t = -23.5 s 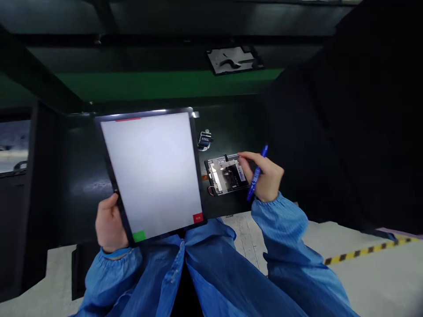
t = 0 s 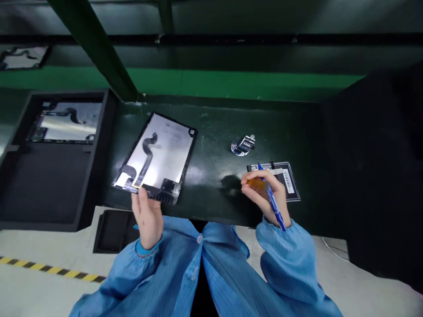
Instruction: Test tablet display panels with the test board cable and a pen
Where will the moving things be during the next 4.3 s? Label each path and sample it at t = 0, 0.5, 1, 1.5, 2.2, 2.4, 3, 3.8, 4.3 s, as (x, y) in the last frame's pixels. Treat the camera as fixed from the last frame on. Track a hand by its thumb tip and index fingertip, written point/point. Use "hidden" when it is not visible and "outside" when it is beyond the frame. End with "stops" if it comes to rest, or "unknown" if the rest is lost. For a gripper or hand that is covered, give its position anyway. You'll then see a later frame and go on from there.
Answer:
blue pen: (272, 197) (285, 211) (231, 196) (219, 205) (242, 193) (254, 185) (256, 180) stops
orange test board flex cable: (254, 183) (223, 182) (223, 182) (223, 182) (216, 183) (222, 174) (228, 168) (231, 170) (231, 171)
right hand: (241, 185)/(246, 180) (276, 180)/(264, 170) (200, 182)/(211, 194) (193, 186)/(201, 196) (222, 185)/(220, 180) (224, 176)/(224, 177) (224, 168)/(225, 176) (226, 170)/(225, 177) (226, 172)/(225, 177)

